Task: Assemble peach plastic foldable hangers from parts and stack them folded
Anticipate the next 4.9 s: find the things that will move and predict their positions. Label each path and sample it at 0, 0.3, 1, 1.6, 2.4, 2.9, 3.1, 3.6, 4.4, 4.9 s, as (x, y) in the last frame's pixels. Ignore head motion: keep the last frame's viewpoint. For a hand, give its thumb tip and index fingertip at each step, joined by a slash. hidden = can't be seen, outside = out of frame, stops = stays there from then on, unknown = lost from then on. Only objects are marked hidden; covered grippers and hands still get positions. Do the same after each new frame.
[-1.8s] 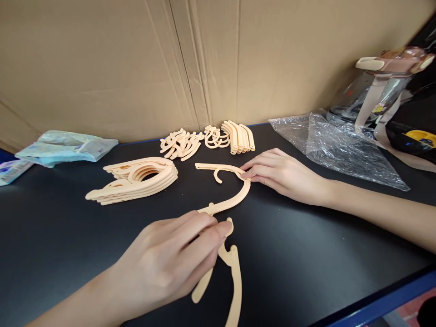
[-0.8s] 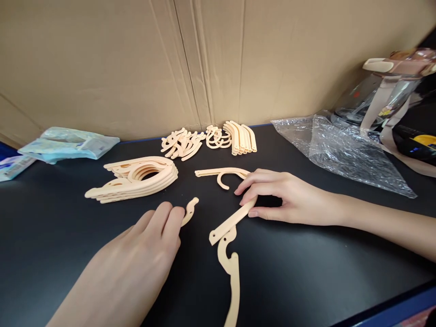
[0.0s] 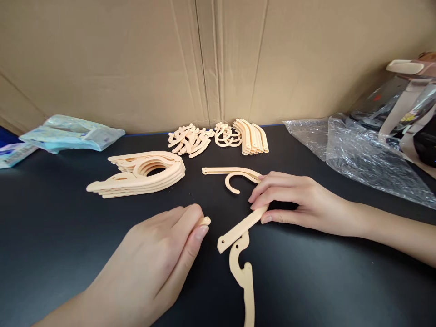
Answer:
peach foldable hanger body with hook: (255, 211) (256, 212) (256, 214) (257, 215) (258, 215) (267, 198) (268, 196) (259, 197) (253, 197) (256, 201)
peach notched hanger arm piece: (203, 222) (198, 236) (205, 242) (214, 241) (208, 254) (165, 208) (215, 205) (209, 204) (225, 207) (220, 207)
left hand: (202, 224)/(194, 249) (223, 244)/(193, 256) (223, 245)/(200, 262) (225, 248)/(202, 271) (220, 246)/(205, 262) (205, 249)/(224, 250) (196, 244)/(229, 244) (216, 239)/(208, 233) (205, 234)/(221, 227) (197, 233)/(225, 230)
right hand: (262, 221)/(258, 218) (263, 222)/(259, 219) (263, 224)/(259, 222) (263, 224)/(259, 224) (262, 228)/(256, 222) (256, 219)/(243, 192) (256, 214)/(242, 180) (256, 206)/(242, 182) (260, 197)/(241, 184) (261, 204)/(240, 192)

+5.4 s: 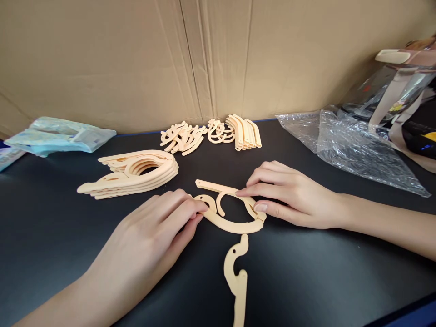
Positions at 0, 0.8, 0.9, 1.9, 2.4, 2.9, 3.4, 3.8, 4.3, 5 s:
peach foldable hanger body with hook: (258, 218) (219, 222) (219, 222) (203, 216) (199, 217) (187, 190) (178, 205) (175, 207) (177, 205) (179, 206)
peach notched hanger arm piece: (207, 203) (217, 187) (217, 187) hidden hidden hidden hidden hidden hidden hidden
peach notched hanger arm piece: (239, 285) (239, 285) (239, 285) (251, 291) (296, 237) (287, 207) (276, 194) (265, 199) (267, 214) (271, 221)
left hand: (198, 219)/(205, 219) (212, 236)/(223, 217) (213, 236)/(224, 215) (205, 228)/(215, 216) (203, 230)/(211, 216) (231, 246)/(235, 214) (238, 220)/(246, 224) (244, 230)/(240, 240) (245, 230)/(241, 241) (249, 234)/(239, 245)
right hand: (254, 207)/(238, 201) (253, 214)/(233, 199) (254, 215)/(234, 201) (267, 293)/(276, 274) (275, 221)/(280, 233) (277, 215)/(274, 202) (276, 202)/(285, 208) (274, 202)/(275, 212) (271, 219)/(260, 222) (269, 230)/(275, 235)

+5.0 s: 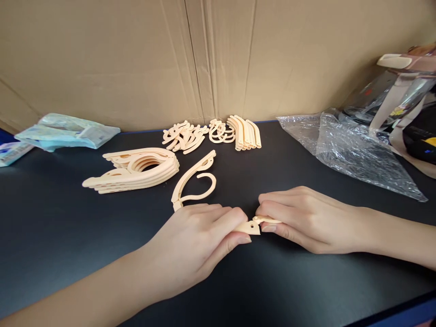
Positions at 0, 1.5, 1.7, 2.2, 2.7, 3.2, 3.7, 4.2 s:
peach foldable hanger body with hook: (179, 202) (182, 199) (182, 199) (184, 199) (184, 202) (202, 192) (215, 188) (209, 215)
peach notched hanger arm piece: (267, 220) (267, 219) (268, 226) (267, 233) (272, 228) (268, 211) (250, 223) hidden
left hand: (245, 231)/(235, 241) (247, 227)/(240, 236) (247, 229)/(237, 238) (249, 235)/(243, 236) (238, 237)/(244, 243) (236, 234)/(251, 237) (228, 219)/(245, 215) (209, 177)/(211, 159)
right hand: (264, 228)/(270, 233) (260, 224)/(271, 233) (261, 226)/(273, 236) (262, 233)/(276, 235) (261, 252)/(265, 218) (264, 266)/(264, 212) (265, 281)/(254, 233) (273, 252)/(254, 251)

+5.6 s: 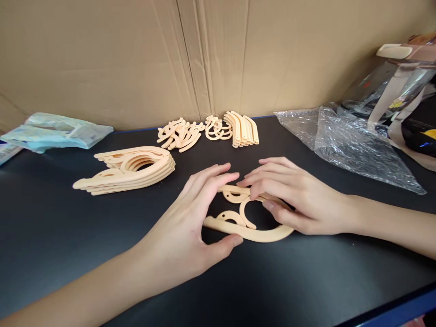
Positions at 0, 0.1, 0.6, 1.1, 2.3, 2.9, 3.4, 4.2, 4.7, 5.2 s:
peach foldable hanger body with hook: (253, 218) (244, 221) (245, 217) (247, 213) (132, 160) (132, 161) (132, 162) (131, 162) (119, 160) (119, 160)
left hand: (235, 230)/(241, 180) (238, 234)/(244, 182) (239, 236)/(245, 187) (238, 235)/(246, 185) (113, 167)/(118, 131) (108, 174)/(117, 130) (103, 178)/(105, 128) (108, 177)/(107, 130) (175, 211)/(189, 172) (194, 237)/(214, 201)
right hand: (267, 202)/(253, 204) (263, 214)/(248, 212) (260, 217)/(251, 210) (262, 180)/(255, 184) (255, 173)/(252, 182) (255, 175)/(252, 184) (255, 176)/(251, 184) (254, 176)/(251, 184) (252, 175)/(250, 183) (237, 167)/(237, 170)

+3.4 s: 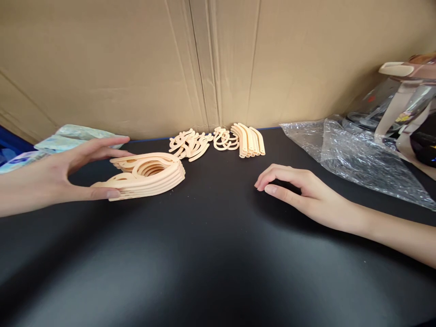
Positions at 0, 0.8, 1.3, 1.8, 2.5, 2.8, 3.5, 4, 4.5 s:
peach foldable hanger body with hook: (148, 170) (147, 170) (139, 169) stops
peach notched hanger arm piece: hidden hidden hidden hidden hidden (174, 144) (224, 186) (224, 206) (223, 208)
left hand: (124, 185)/(126, 139) (128, 184)/(127, 141) (188, 219)/(202, 182) (204, 245)/(223, 210) (206, 247)/(223, 211) (205, 247)/(222, 212) (203, 240)/(209, 212) (202, 247)/(226, 227) (204, 253)/(225, 230)
right hand: (264, 187)/(259, 195) (263, 187)/(259, 195) (261, 186)/(258, 194) (246, 177)/(245, 180) (176, 136)/(188, 142) (174, 133)/(184, 141) (226, 184)/(234, 185) (230, 185)/(230, 185) (181, 139)/(185, 145)

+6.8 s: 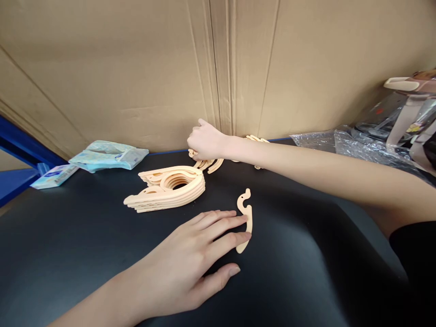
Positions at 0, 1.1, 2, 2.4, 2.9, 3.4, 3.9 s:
peach notched hanger arm piece: (248, 218) (251, 223) (258, 231) (254, 230) (245, 228) stops
peach notched hanger arm piece: (195, 156) (285, 204) (266, 230) (262, 228) (253, 226) stops
left hand: (233, 265)/(252, 240) (230, 256)/(259, 247) (232, 255)/(263, 242) (233, 256)/(258, 232) (224, 234)/(240, 224) (225, 241)/(244, 237) (225, 240)/(242, 238)
right hand: (196, 152)/(196, 148) (262, 200)/(258, 185) (252, 205)/(248, 199) (262, 198)/(263, 209) (263, 200)/(263, 214) (260, 213)/(258, 221) (260, 213)/(260, 221)

